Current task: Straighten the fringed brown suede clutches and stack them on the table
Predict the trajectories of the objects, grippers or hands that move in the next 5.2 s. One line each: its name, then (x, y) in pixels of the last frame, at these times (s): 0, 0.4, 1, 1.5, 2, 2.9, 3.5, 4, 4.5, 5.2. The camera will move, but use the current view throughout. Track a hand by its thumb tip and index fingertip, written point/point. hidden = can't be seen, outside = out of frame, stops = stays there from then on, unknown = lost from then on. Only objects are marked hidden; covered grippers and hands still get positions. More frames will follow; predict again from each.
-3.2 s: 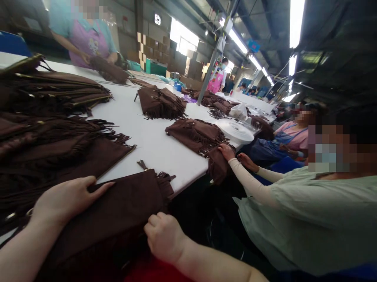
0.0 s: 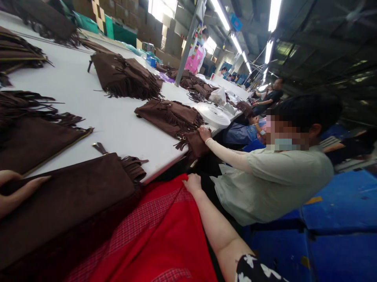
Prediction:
fringed brown suede clutch: hidden (50, 215) (41, 217) (53, 216) (49, 197) (55, 201) (38, 205) (55, 192) (42, 202) (56, 200)
right hand: (184, 181)/(186, 182) (179, 183)/(180, 180) (138, 203)/(139, 197) (123, 206)/(122, 203) (110, 223)/(116, 225) (116, 217)/(110, 212) (111, 226)/(112, 223) (122, 203)/(122, 205) (110, 226)/(112, 233) (108, 218)/(116, 210)

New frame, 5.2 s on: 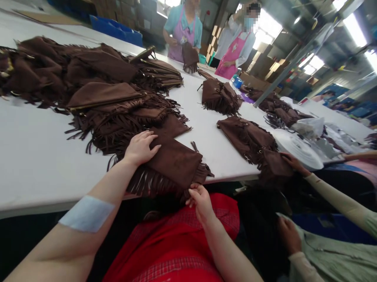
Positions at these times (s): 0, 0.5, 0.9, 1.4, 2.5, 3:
right hand: (188, 190)/(190, 188) (184, 196)/(184, 199) (180, 195)/(179, 192) (179, 191)/(180, 197) (190, 198)/(190, 194) (183, 193)/(184, 195)

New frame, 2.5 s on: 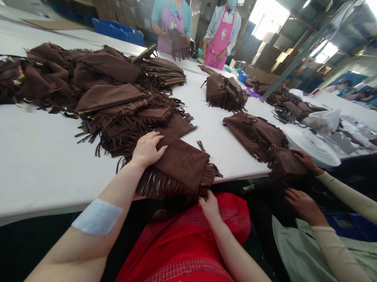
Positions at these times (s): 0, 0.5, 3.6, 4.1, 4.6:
fringed brown suede clutch: (178, 164) (178, 163) (198, 155) (186, 166) (173, 177)
right hand: (198, 198)/(198, 195) (192, 194)/(193, 196) (207, 164)/(209, 155) unknown

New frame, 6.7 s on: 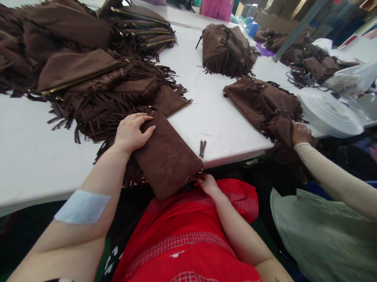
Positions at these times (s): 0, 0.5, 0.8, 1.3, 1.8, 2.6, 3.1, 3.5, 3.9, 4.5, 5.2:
right hand: (195, 183)/(194, 182) (188, 194)/(182, 189) (189, 190)/(187, 189) (182, 196)/(186, 185) (192, 190)/(187, 187) (190, 183)/(188, 176) (201, 179)/(199, 175) (198, 178)/(195, 178) (199, 181)/(193, 175) (198, 178)/(196, 183) (191, 184)/(188, 182)

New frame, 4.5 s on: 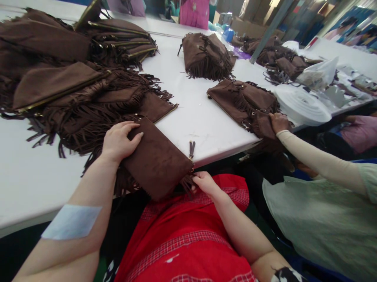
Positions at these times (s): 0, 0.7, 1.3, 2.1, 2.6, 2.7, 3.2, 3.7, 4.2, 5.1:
right hand: (191, 179)/(190, 184) (184, 185)/(181, 184) (187, 190)/(185, 191) (187, 186)/(185, 187) (177, 189)/(174, 184) (179, 191)/(176, 185) (182, 192)/(176, 186) (186, 194)/(183, 194) (174, 192)/(171, 190) (176, 193)/(177, 194)

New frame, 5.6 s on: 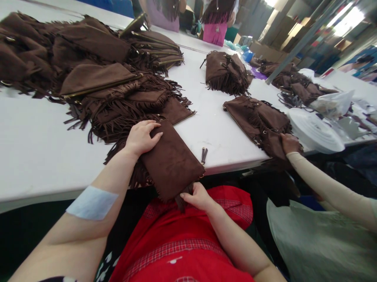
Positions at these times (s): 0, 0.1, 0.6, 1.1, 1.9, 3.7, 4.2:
right hand: (182, 195)/(187, 198) (182, 198)/(186, 198) (196, 193)/(192, 185) (188, 190)/(189, 191) (195, 186)/(195, 191) (194, 189)/(190, 178) (191, 195)/(188, 194)

